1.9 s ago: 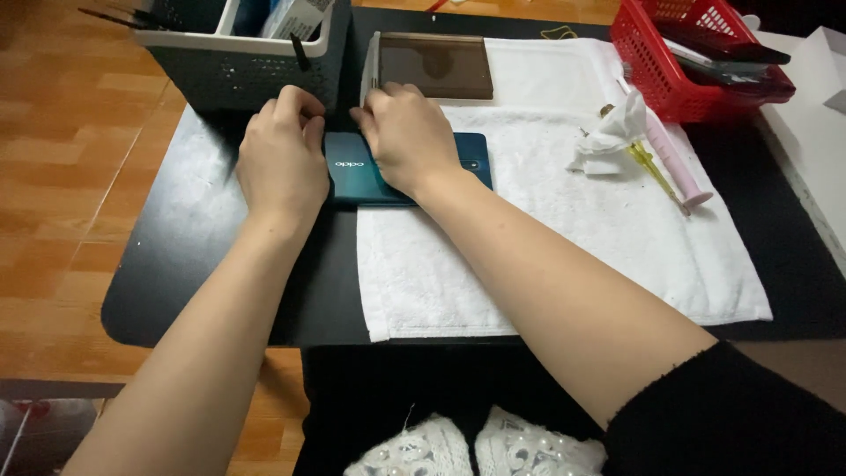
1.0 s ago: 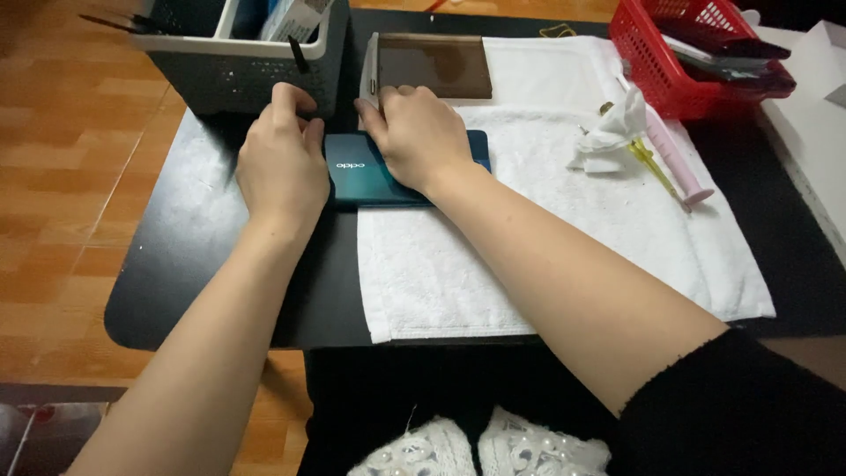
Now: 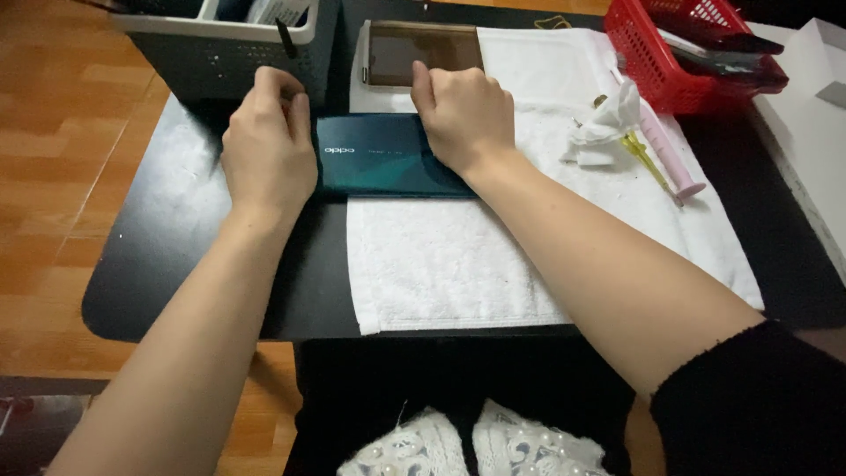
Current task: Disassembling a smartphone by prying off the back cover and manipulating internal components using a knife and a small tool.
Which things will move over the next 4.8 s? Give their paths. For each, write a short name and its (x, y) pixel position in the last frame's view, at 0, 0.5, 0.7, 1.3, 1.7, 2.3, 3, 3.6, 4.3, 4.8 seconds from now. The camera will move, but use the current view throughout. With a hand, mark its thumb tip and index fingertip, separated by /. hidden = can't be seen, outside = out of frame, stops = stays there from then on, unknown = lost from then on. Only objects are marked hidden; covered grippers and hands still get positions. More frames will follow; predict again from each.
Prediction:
teal phone back cover: (394, 155) (387, 147) (387, 148) (391, 155) (396, 154) (387, 149) (386, 148) (388, 149) (376, 153) (376, 153)
smartphone body: (394, 164) (387, 159) (387, 160) (392, 165) (396, 163) (393, 161) (392, 161) (395, 165) (382, 179) (384, 181)
left hand: (298, 96)/(298, 97) (281, 77)/(284, 126) (296, 84)/(274, 141) (301, 94)/(288, 147) (298, 94)/(287, 146) (272, 95)/(296, 97) (319, 158)/(321, 96) (315, 154)/(332, 95) (310, 157)/(337, 109) (310, 162)/(333, 110)
right hand: (420, 67)/(442, 119) (424, 59)/(447, 110) (424, 60)/(445, 111) (322, 175)/(301, 85) (308, 202)/(309, 90) (306, 185)/(296, 95) (306, 187)/(300, 101) (333, 188)/(312, 90) (379, 193)/(367, 110) (387, 191)/(380, 109)

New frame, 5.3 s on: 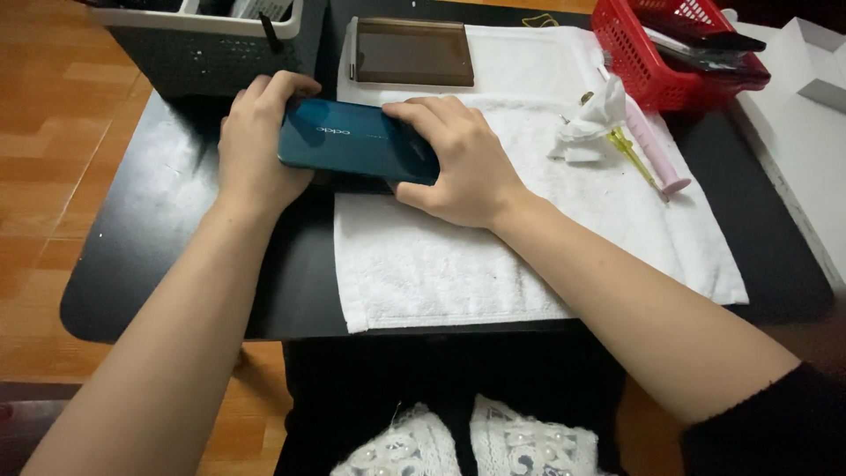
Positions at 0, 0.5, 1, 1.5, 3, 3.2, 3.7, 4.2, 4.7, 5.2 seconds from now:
teal phone back cover: (366, 143) (365, 140) (365, 96) (353, 61) (131, 188) (157, 194) (185, 183) (186, 174) stops
smartphone body: (375, 178) (375, 179) (380, 155) stops
left hand: (305, 155)/(315, 89) (316, 129)/(333, 87) (316, 98)/(315, 95) (317, 84)/(252, 136) (149, 244)/(85, 235) (131, 233)/(79, 236) (242, 163)/(160, 162) (233, 142)/(173, 137) (233, 133)/(115, 70) (233, 128)/(134, 75)
right hand: (397, 188)/(386, 111) (402, 187)/(384, 109) (450, 115)/(441, 76) (464, 99)/(479, 46) (432, 136)/(423, 142) (435, 137)/(422, 143) (435, 134)/(424, 142) stops

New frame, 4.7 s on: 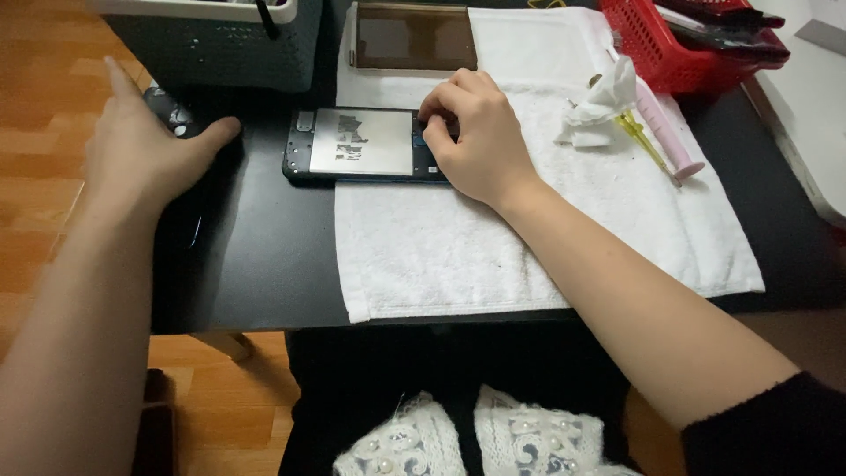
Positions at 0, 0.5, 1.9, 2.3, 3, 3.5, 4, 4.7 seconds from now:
left hand: (231, 123)/(111, 61) (231, 118)/(130, 66) (229, 111)/(126, 68) (229, 114)/(138, 69) (230, 115)/(141, 68) (232, 117)/(118, 52) stops

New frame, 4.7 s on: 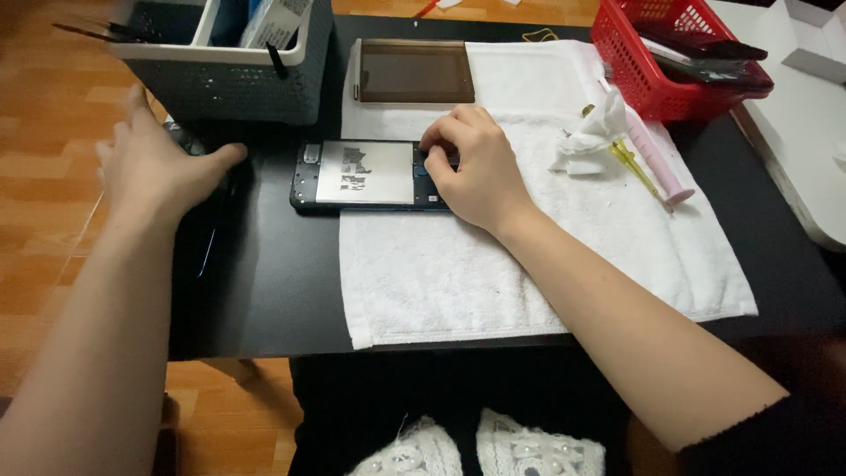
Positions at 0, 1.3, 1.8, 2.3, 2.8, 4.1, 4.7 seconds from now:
left hand: (237, 148)/(133, 86) (219, 231)/(112, 143) (224, 228)/(138, 193) (224, 226)/(134, 209) (225, 226)/(129, 190) (223, 221)/(128, 163) (229, 212)/(123, 146)

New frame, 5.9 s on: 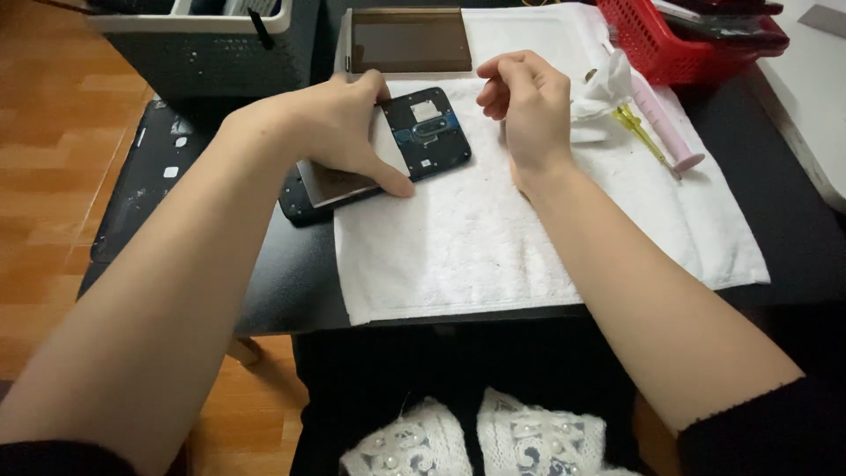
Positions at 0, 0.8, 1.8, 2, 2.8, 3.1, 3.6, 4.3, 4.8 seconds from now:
smartphone body: (377, 155) (434, 156) (450, 146) stops
crumpled white tissue: (599, 95) (608, 135) (687, 84) stops
small thin metal tool: hidden (580, 122) (575, 99) (541, 74) (541, 87) stops
left hand: (410, 197)/(383, 102) (461, 211)/(462, 112) (476, 129)/(466, 111) (470, 125)/(464, 109) (469, 126)/(463, 111) (466, 126)/(461, 114) (464, 123)/(461, 112) stops
right hand: (502, 69)/(480, 78) (592, 145)/(586, 122) (574, 96)/(580, 102) (531, 77)/(531, 71) (545, 43)/(545, 85) (532, 44)/(546, 91) (521, 48)/(546, 86) (531, 42)/(541, 92) (526, 56)/(560, 97)

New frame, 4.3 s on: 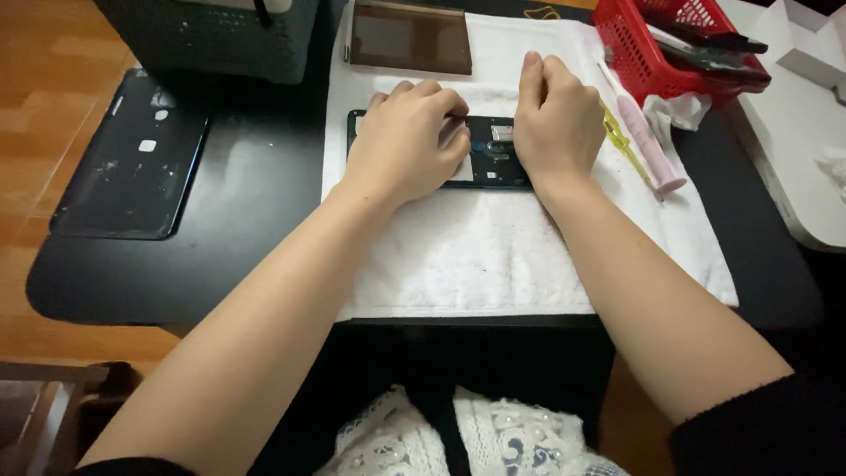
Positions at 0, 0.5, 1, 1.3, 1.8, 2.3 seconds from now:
left hand: (460, 128)/(459, 120) (458, 126)/(459, 121) (459, 126)/(460, 121) (459, 125)/(460, 119) (459, 127)/(458, 121) (495, 161)/(525, 143)
right hand: (535, 54)/(539, 105) (528, 68)/(557, 112) (526, 84)/(539, 108) (521, 80)/(534, 107) (522, 84)/(552, 119) (530, 92)/(546, 117)

